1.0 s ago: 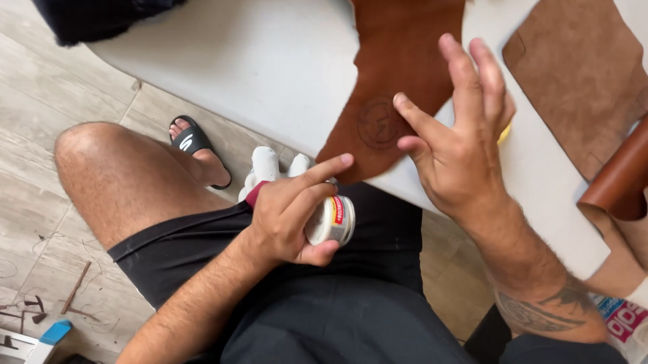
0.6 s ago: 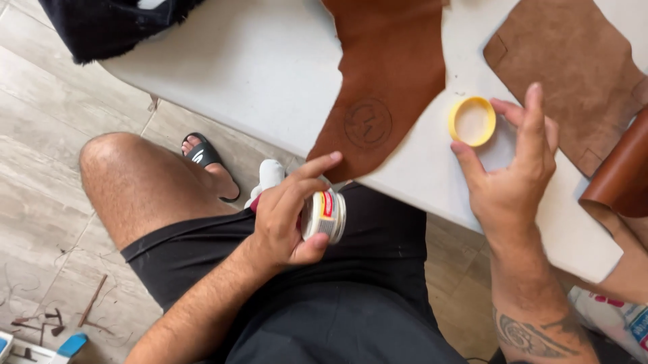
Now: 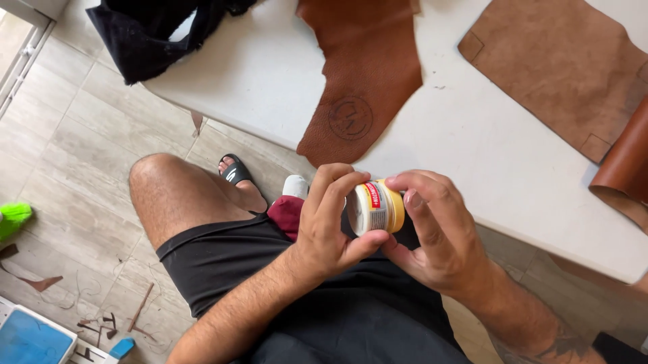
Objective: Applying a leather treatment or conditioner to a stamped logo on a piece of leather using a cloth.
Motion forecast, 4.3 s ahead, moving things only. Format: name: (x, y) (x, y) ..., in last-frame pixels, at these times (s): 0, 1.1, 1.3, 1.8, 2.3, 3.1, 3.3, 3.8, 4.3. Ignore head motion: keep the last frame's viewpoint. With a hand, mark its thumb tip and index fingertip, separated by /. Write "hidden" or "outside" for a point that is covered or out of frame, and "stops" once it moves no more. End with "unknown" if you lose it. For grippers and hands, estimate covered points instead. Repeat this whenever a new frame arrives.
small white jar with red label: (371, 208) (434, 216) (456, 188) (511, 127) stops
yellow jar lid: (395, 205) (451, 204) (473, 186) (537, 124) stops
dark navy cloth: (157, 30) (157, 30) (157, 30) outside outside (297, 37) (308, 30) (328, 29) (338, 36)
left hand: (384, 237)/(365, 174) (440, 219)/(454, 198) (448, 196)/(467, 178) outside (308, 15)/outside (341, 29)/(327, 39) (343, 35)/(331, 15) (310, 46)/(318, 26) unknown
right hand: (375, 230)/(413, 199) (461, 216)/(458, 154) (475, 204)/(490, 138) (495, 145)/(580, 85) (363, 34)/outside (347, 56)/(362, 21) (366, 38)/(368, 44) outside/(423, 2) (391, 83)/(368, 81)

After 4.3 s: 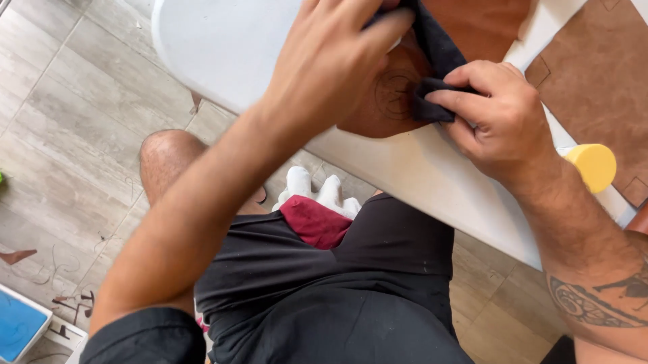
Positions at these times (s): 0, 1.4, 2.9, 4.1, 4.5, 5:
dark navy cloth: (435, 56) (360, 20) (388, 15) (381, 18) (396, 20) (398, 15)
brown leather piece with stamped logo: hidden (384, 49) (392, 76) (384, 59) (392, 69) (400, 56)
right hand: (455, 104)/(431, 98) (375, 84)/(385, 89) (385, 81)/(395, 84) (383, 76)/(393, 96) (396, 91)/(417, 108) (414, 89)/(436, 98)

